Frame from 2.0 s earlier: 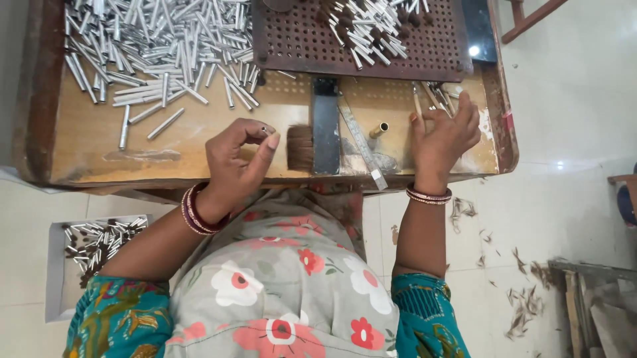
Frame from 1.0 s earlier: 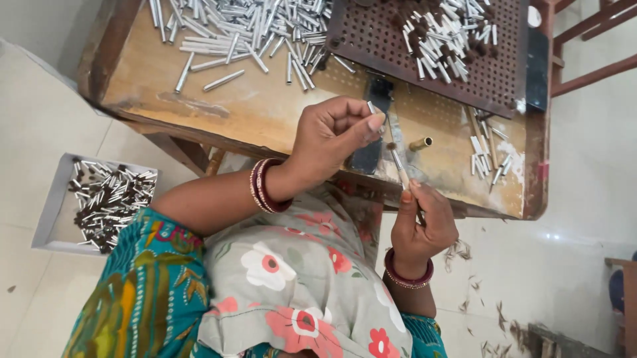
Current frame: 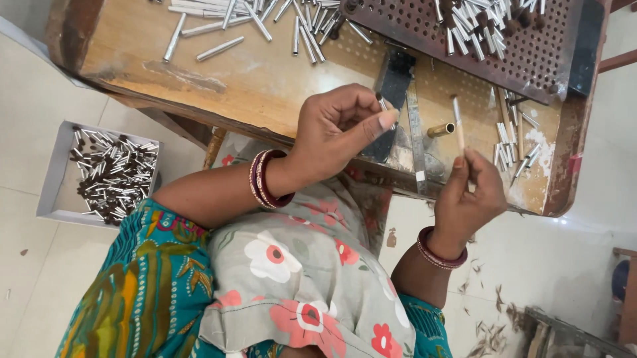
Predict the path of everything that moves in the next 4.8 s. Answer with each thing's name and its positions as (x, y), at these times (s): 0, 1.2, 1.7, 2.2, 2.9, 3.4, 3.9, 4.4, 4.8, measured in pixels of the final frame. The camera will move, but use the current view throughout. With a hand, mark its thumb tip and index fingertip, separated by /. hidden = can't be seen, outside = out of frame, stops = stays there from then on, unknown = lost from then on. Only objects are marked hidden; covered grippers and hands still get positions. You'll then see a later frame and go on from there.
wooden stick with metal tip: (460, 134) (498, 135) stops
silver metal ferrule: (386, 109) (395, 175) (409, 175) (408, 179) (394, 191) (384, 199) (385, 209) hidden hidden
left hand: (389, 124)/(381, 128) (397, 152)/(390, 160) (405, 181)/(406, 179) (405, 185)/(404, 181) (397, 178)/(395, 177) (399, 191)/(391, 191) (400, 201)/(391, 200) (399, 191)/(401, 192) (395, 194)/(393, 192)
right hand: (456, 162)/(463, 154) (392, 188)/(396, 179) (385, 196)/(396, 191) (399, 194)/(407, 175) (383, 191)/(383, 183) (376, 206)/(368, 196) (382, 222)/(369, 219) (392, 207)/(368, 202) (384, 209)/(367, 197)

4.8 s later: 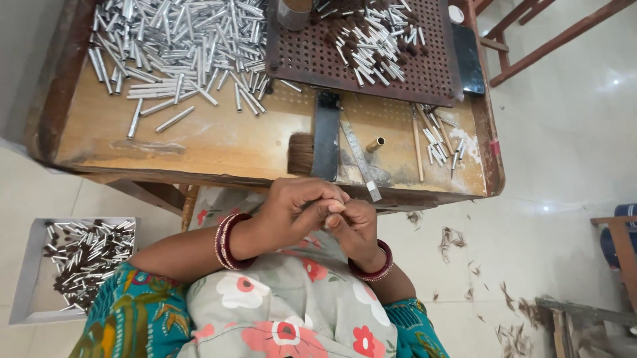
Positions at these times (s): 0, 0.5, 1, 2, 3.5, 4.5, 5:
silver metal ferrule: hidden hidden hidden (322, 219) hidden (427, 137) (427, 137)
left hand: (336, 202)/(335, 201) (331, 213)/(329, 215) (327, 232)/(331, 235) (328, 207)/(331, 205) (311, 161)/(323, 158) (349, 164)/(352, 172) (356, 176)/(354, 183)
right hand: (337, 220)/(323, 215) (333, 227)/(322, 216) (326, 237)/(323, 243) (339, 223)/(324, 223) (377, 196)/(366, 198) (371, 181)/(374, 178) (364, 185)/(369, 178)

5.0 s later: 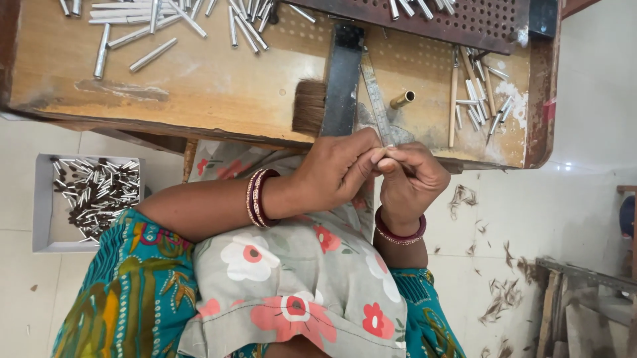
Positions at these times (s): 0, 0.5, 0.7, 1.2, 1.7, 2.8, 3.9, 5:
brass tube mould: (402, 99) (402, 99) (402, 99) (411, 104) (417, 108) (432, 128) (421, 122) (430, 123)
left hand: (380, 153)/(375, 159) (390, 157)/(383, 161) (389, 158)/(382, 159) (414, 116)/(426, 74) (398, 122)/(437, 60) (307, 83)/(294, 80) (291, 81)/(285, 86) (285, 79)/(275, 70)
right hand: (386, 160)/(393, 150) (388, 182)/(407, 147) (398, 164)/(403, 157) (431, 106)/(431, 109) (397, 146)/(442, 93) (410, 119)/(427, 119) (403, 123)/(421, 122) (405, 121)/(425, 122)

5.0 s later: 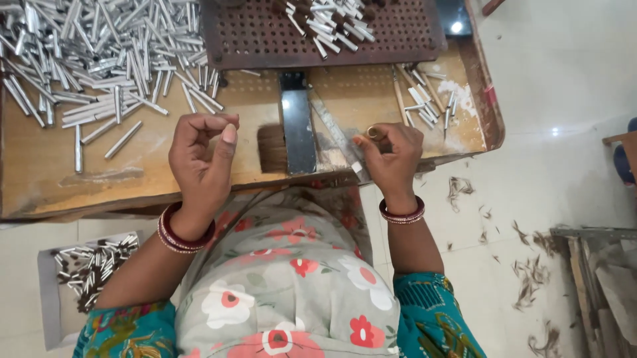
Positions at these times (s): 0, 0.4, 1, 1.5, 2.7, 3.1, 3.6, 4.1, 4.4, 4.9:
brass tube mould: (374, 134) (376, 136) (372, 146) (356, 136) (361, 140) stops
tuft of brown bristles: hidden hidden hidden (373, 157) hidden hidden (341, 175) (338, 177) (336, 179) (333, 181)
left hand: (232, 131)/(221, 126) (231, 133)/(220, 129) (282, 146)/(272, 137) (346, 161)/(345, 152) (206, 97)/(211, 91) (246, 114)/(244, 103) (311, 183)/(316, 169) (315, 187)/(317, 174) (314, 187)/(315, 174) (316, 190)/(314, 179)
right hand: (353, 138)/(371, 134) (352, 140)/(371, 139) (371, 134)/(378, 133) (393, 158)/(385, 157) (395, 164)/(402, 157) (372, 165)/(378, 157) (352, 174)/(349, 167) (336, 183)/(346, 174) (315, 209)/(331, 162) (337, 233)/(348, 159)

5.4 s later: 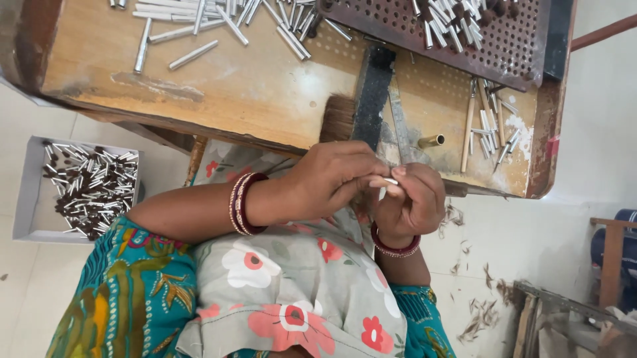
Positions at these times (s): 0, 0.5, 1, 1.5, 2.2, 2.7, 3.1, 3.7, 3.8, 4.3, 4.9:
wooden stick with metal tip: (468, 127) (468, 127) (467, 116) (468, 111) (387, 153) (455, 130) (465, 119) stops
silver metal ferrule: (389, 181) (376, 142) (351, 123) (343, 105) (352, 105) (359, 116) (387, 174) (391, 179) (390, 180) (382, 180) (389, 179)
tuft of brown bristles: hidden hidden hidden hidden hidden (349, 102) hidden hidden hidden hidden (393, 163)
left hand: (373, 181)/(386, 171) (371, 148)/(378, 138) (354, 134)/(352, 124) (343, 112)/(341, 104) (347, 110)/(348, 107) (357, 122)/(360, 118) (384, 181)/(393, 170) (374, 156)/(387, 155) (377, 164)/(390, 157) (374, 156)/(374, 160) (382, 180)/(385, 167)
right hand: (392, 187)/(403, 167) (380, 165)/(386, 154) (455, 136)/(468, 136) (473, 139)/(477, 131) (402, 174)/(411, 167) (450, 158)/(456, 155) (382, 186)/(390, 174) (386, 189)/(392, 175) (386, 189)/(391, 175) (379, 191)/(387, 181) (378, 191)/(386, 186)

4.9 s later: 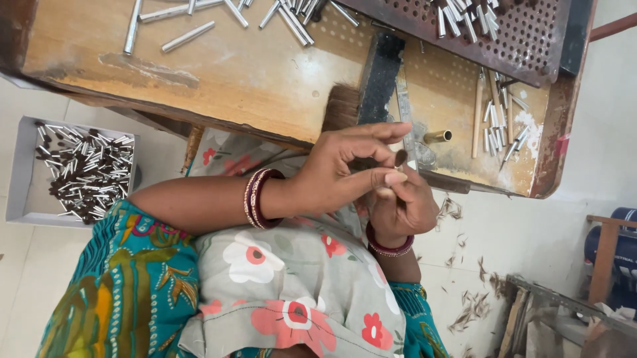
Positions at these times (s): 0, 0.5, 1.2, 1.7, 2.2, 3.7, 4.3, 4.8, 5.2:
silver metal ferrule: (396, 174) (426, 191) (413, 202) (469, 125) hidden hidden hidden hidden hidden
tuft of brown bristles: (401, 157) (432, 177) (410, 189) (465, 104) hidden hidden hidden hidden hidden
tuft of brown bristles: hidden hidden hidden hidden hidden (360, 127) (409, 171) (451, 139) hidden
left hand: (391, 175)/(393, 162) (397, 196)/(398, 180) (368, 204)/(375, 190) (373, 173)/(372, 163) (330, 100)/(332, 81) (337, 129)/(329, 125) (394, 166)/(389, 163) (435, 150)/(477, 87) (435, 145)/(471, 107)
right hand: (384, 186)/(392, 180) (422, 197)/(430, 193) (419, 211)/(419, 200) (463, 132)/(480, 132) (511, 58)/(522, 31) (373, 123)/(381, 124) (394, 172)/(404, 158) (466, 138)/(464, 137) (449, 144)/(455, 145)

